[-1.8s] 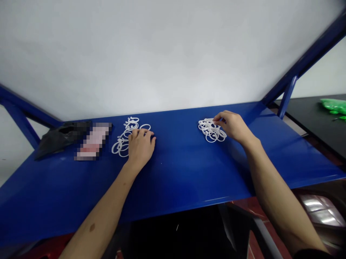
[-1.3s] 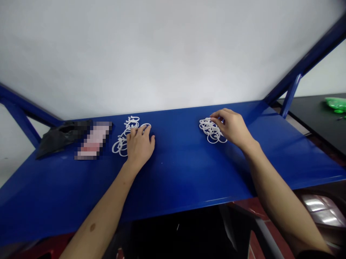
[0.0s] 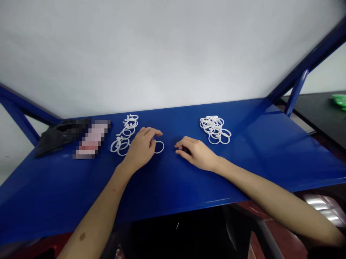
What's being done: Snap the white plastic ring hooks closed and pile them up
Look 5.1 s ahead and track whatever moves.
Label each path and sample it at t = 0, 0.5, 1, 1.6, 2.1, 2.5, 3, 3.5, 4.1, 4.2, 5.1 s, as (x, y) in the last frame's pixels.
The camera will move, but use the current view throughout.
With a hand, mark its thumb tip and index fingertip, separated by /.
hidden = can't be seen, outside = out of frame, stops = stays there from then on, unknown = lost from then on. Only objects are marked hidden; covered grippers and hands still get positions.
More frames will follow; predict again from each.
white plastic ring hook: (158, 147) (168, 148) (174, 147) (199, 131) hidden hidden hidden hidden hidden hidden hidden
white plastic ring hook: hidden hidden hidden hidden hidden hidden (145, 133) (173, 146) (176, 147) (177, 148) (196, 134)
left hand: (153, 137)/(163, 136) (165, 142)/(166, 142) (172, 142)/(174, 146) (168, 138)/(168, 131) (145, 132)/(142, 127) (141, 133)/(142, 129) (150, 133)/(148, 128) (180, 155)/(176, 151) (174, 143)/(176, 144) (176, 146)/(177, 147) (159, 138)/(160, 132)
right hand: (177, 152)/(175, 149) (175, 152)/(173, 144) (178, 146)/(178, 147) (202, 125)/(198, 125) (218, 128)/(218, 128) (215, 124)/(217, 125) (186, 144)/(184, 141) (176, 148)/(177, 146) (180, 147)/(178, 145) (180, 147)/(179, 148) (197, 127)/(194, 129)

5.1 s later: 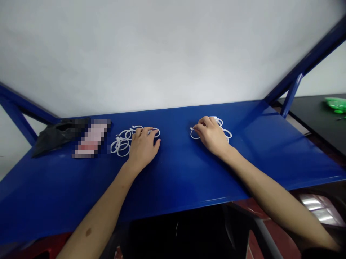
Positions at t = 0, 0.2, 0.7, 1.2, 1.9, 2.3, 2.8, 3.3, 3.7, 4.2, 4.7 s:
white plastic ring hook: (155, 133) (153, 133) (176, 138) (178, 141) (177, 148) (177, 147) (182, 150) (201, 136) hidden hidden hidden
white plastic ring hook: (146, 137) (146, 137) (146, 137) (146, 137) (146, 137) (146, 137) (146, 137) (148, 137) (178, 145) (179, 150) (174, 147)
left hand: (159, 138)/(160, 132) (155, 137)/(156, 136) (174, 146)/(178, 146) (172, 140)/(172, 145) (173, 142)/(174, 148) (173, 142)/(173, 147) (177, 148)/(174, 152) (152, 140)/(152, 139) (174, 148)/(174, 145) (180, 153)/(178, 153) (174, 143)/(175, 143)
right hand: (196, 128)/(193, 129) (200, 125)/(198, 125) (180, 144)/(177, 134) (184, 141)/(177, 133) (181, 148)/(182, 150) (181, 147)/(180, 148) (183, 147)/(177, 148) (200, 130)/(194, 126) (182, 148)/(176, 138) (178, 153)/(178, 148) (181, 146)/(180, 146)

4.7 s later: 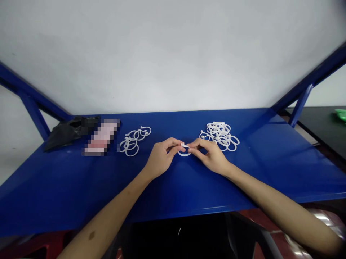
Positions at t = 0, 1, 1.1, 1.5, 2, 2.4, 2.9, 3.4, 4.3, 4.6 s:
white plastic ring hook: (184, 150) (212, 132) hidden hidden hidden hidden hidden hidden hidden hidden
white plastic ring hook: hidden hidden hidden (164, 135) (183, 148) (186, 151) (203, 132) (199, 130) stops
white plastic ring hook: hidden hidden hidden (146, 131) (146, 131) (146, 131) (146, 132) (181, 139) (187, 150) (187, 152)
left hand: (182, 146)/(183, 146) (145, 136)/(143, 132) (144, 135)/(144, 131) (163, 134)/(166, 128) (180, 143)/(182, 143) (184, 149)/(189, 150) (151, 132)/(146, 130) (178, 144)/(179, 146) (181, 146)/(182, 149) (180, 149)/(182, 153)
right hand: (189, 150)/(188, 149) (212, 127)/(209, 127) (208, 129)/(206, 130) (204, 131)/(201, 130) (189, 150)/(184, 143) (190, 150)/(184, 151) (208, 128)/(206, 127) (194, 141)/(192, 135) (189, 149)/(188, 152) (190, 154)/(187, 156)

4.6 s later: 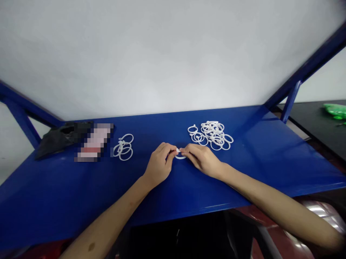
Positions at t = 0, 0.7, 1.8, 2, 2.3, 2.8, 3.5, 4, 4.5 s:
white plastic ring hook: (181, 153) (205, 130) hidden hidden hidden hidden hidden hidden hidden
white plastic ring hook: (128, 139) hidden (179, 147) (179, 149) (181, 152) (183, 153) (199, 127) hidden hidden
left hand: (175, 150)/(177, 154) (136, 140)/(135, 138) (172, 144)/(173, 147) (175, 145)/(177, 147) (176, 150)/(176, 156) (178, 147)/(177, 155) (144, 137)/(146, 131) (137, 140)/(144, 134) (144, 136)/(145, 138)
right hand: (184, 154)/(182, 157) (201, 127)/(199, 123) (185, 148)/(178, 141) (182, 149)/(179, 148) (185, 151)/(181, 154) (185, 148)/(181, 150) (201, 123)/(200, 124) (202, 122)/(202, 124) (184, 138)/(183, 136)

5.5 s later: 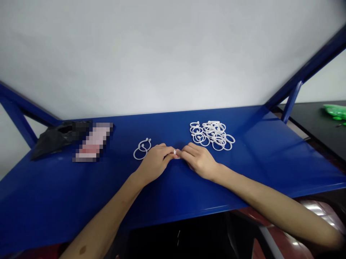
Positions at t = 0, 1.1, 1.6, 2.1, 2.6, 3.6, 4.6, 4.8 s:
white plastic ring hook: (176, 153) (207, 137) hidden hidden hidden hidden hidden hidden
white plastic ring hook: (140, 153) (139, 153) (144, 147) (172, 152) (176, 152) (212, 137) hidden hidden
white plastic ring hook: (144, 146) (144, 146) (144, 146) (144, 146) (144, 146) (149, 144) (178, 151) (176, 152)
left hand: (175, 152)/(174, 160) (136, 141)/(142, 136) (144, 141)/(145, 142) (175, 148)/(171, 148) (176, 147)/(175, 145) (146, 144)/(146, 139) (174, 146)/(171, 148) (172, 145)/(170, 151)
right hand: (182, 155)/(179, 157) (206, 135)/(203, 138) (204, 131)/(200, 133) (177, 155)/(175, 150) (180, 152)/(177, 153) (211, 134)/(210, 136) (181, 150)/(178, 148) (180, 152)/(178, 153)

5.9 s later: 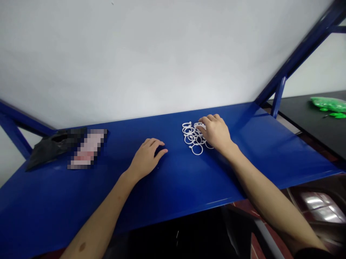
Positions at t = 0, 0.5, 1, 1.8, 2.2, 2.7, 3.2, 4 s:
left hand: (166, 149)/(165, 146) (167, 150)/(166, 148) (167, 150)/(165, 148) (168, 151)/(165, 148) (168, 150)/(166, 148) (167, 151)/(166, 148) (167, 151)/(166, 149) (190, 162)/(183, 137)
right hand: (199, 123)/(199, 122) (186, 136)/(190, 121) (179, 141)/(183, 123) (181, 137)/(187, 120) (177, 142)/(180, 123) (179, 139)/(182, 123) (179, 142)/(183, 124) (193, 126)/(200, 116)

